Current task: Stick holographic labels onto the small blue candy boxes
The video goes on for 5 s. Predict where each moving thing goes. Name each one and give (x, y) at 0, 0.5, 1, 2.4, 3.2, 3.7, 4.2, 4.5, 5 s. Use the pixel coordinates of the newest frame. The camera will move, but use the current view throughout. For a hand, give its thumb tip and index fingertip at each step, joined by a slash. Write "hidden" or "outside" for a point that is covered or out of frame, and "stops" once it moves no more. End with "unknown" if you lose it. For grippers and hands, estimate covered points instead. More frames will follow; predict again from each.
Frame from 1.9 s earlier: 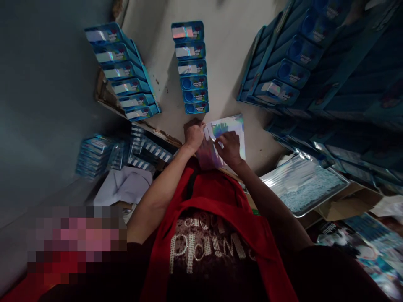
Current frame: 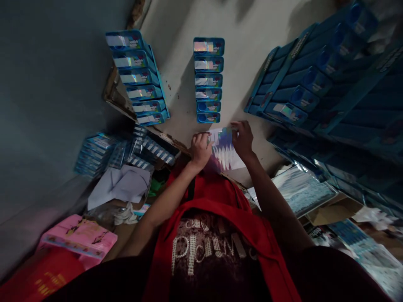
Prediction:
holographic label: hidden hidden (219, 139) (225, 145) (220, 144) stops
left hand: (210, 140)/(209, 134) (213, 138)/(213, 139) (215, 140)/(214, 140) (224, 145)/(225, 144) (219, 145)/(217, 145) (218, 146)/(220, 146) (213, 146)/(212, 146) (212, 146)/(215, 145) (214, 147)/(217, 147)
right hand: (231, 125)/(229, 125) (223, 141)/(222, 139) (221, 140)/(221, 140) (224, 146)/(228, 148) (223, 146)/(222, 147) (221, 144)/(221, 147) (225, 144)/(224, 143) (218, 144)/(217, 144) (219, 145)/(219, 148)

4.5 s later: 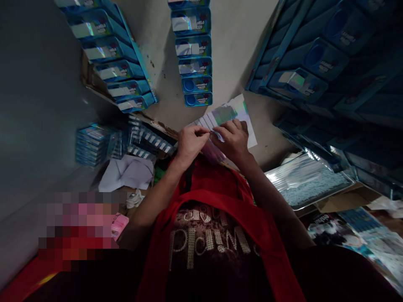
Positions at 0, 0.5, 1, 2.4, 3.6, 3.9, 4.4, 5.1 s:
holographic label: (212, 131) (214, 133) (217, 133) (188, 94) (187, 85) (187, 84) (193, 87) (192, 85)
left hand: (206, 134)/(210, 133) (209, 135)/(212, 134) (215, 140)/(212, 129) (181, 90)/(180, 103) (178, 81)/(177, 93) (179, 80)/(178, 93) (189, 84)/(180, 92) (209, 117)/(210, 116)
right hand: (213, 131)/(213, 131) (215, 131)/(216, 136) (221, 134)/(222, 139) (200, 90)/(203, 98) (198, 77)/(199, 86) (199, 78)/(203, 87) (199, 78)/(210, 84) (221, 120)/(217, 111)

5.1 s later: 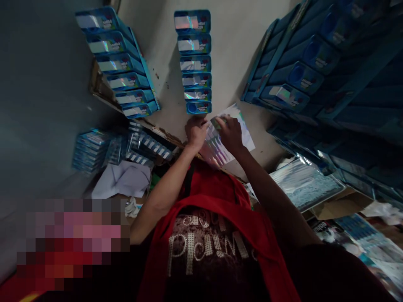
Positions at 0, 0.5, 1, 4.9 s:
bundle of six blue candy boxes: (195, 64) (195, 64) (195, 64) (304, 49)
left hand: (207, 124)/(208, 123) (206, 121)/(206, 124) (205, 125)/(211, 130) outside
right hand: (218, 127)/(215, 118) (218, 128)/(213, 126) (227, 146)/(230, 147) unknown

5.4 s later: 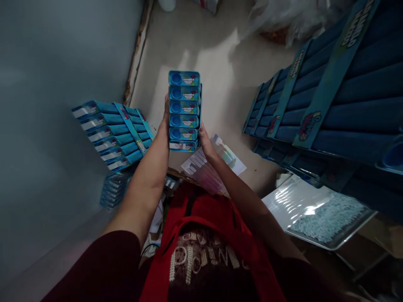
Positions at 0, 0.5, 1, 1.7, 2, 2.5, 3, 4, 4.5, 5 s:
holographic label sheet: (213, 165) (214, 167) (207, 177) (207, 184) (207, 185) (209, 180) (208, 177) (204, 171) stops
holographic label: hidden hidden hidden hidden hidden hidden hidden (189, 110) (192, 109) (178, 103)
right hand: (199, 122)/(195, 116) (211, 155)/(212, 140) (205, 155)/(202, 151) (213, 171)/(206, 161) (213, 175)/(209, 164) (215, 166)/(211, 159) (217, 178)/(220, 178) (179, 80)/(187, 89) (187, 79)/(194, 84) (165, 62)/(188, 73)

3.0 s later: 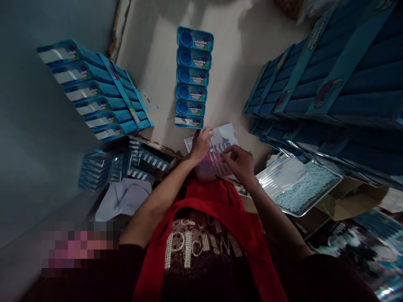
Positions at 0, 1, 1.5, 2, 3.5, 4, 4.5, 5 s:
holographic label sheet: (209, 155) (208, 146) (208, 146) (208, 146) (208, 146) (213, 149) stops
holographic label: hidden (203, 75) (202, 76) (199, 59) (189, 58) stops
right hand: (221, 154)/(223, 155) (196, 30)/(202, 46) (200, 34)/(206, 45) outside/(210, 21) (228, 110)/(231, 113) (228, 139)/(225, 130) (228, 140)/(222, 133) (224, 133)/(220, 127)

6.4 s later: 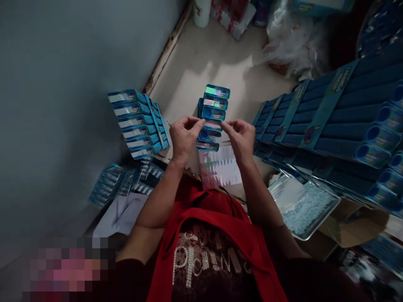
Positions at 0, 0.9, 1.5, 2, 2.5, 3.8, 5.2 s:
holographic label: (213, 122) (212, 114) stops
holographic label: hidden (219, 125) (208, 126) (203, 124) (208, 124) stops
holographic label: hidden hidden hidden hidden hidden (236, 149) (205, 137)
left hand: (205, 120)/(202, 125) (202, 109)/(192, 112) (205, 123)/(197, 128) (199, 121)/(194, 124) (188, 140)/(186, 143) (232, 147)/(232, 149) (200, 130)/(196, 135)
right hand: (221, 121)/(223, 128) (218, 107)/(230, 109) (214, 119)/(228, 116) (212, 119)/(223, 117) (231, 125)/(236, 128) (242, 157)/(236, 153) (215, 134)/(217, 140)

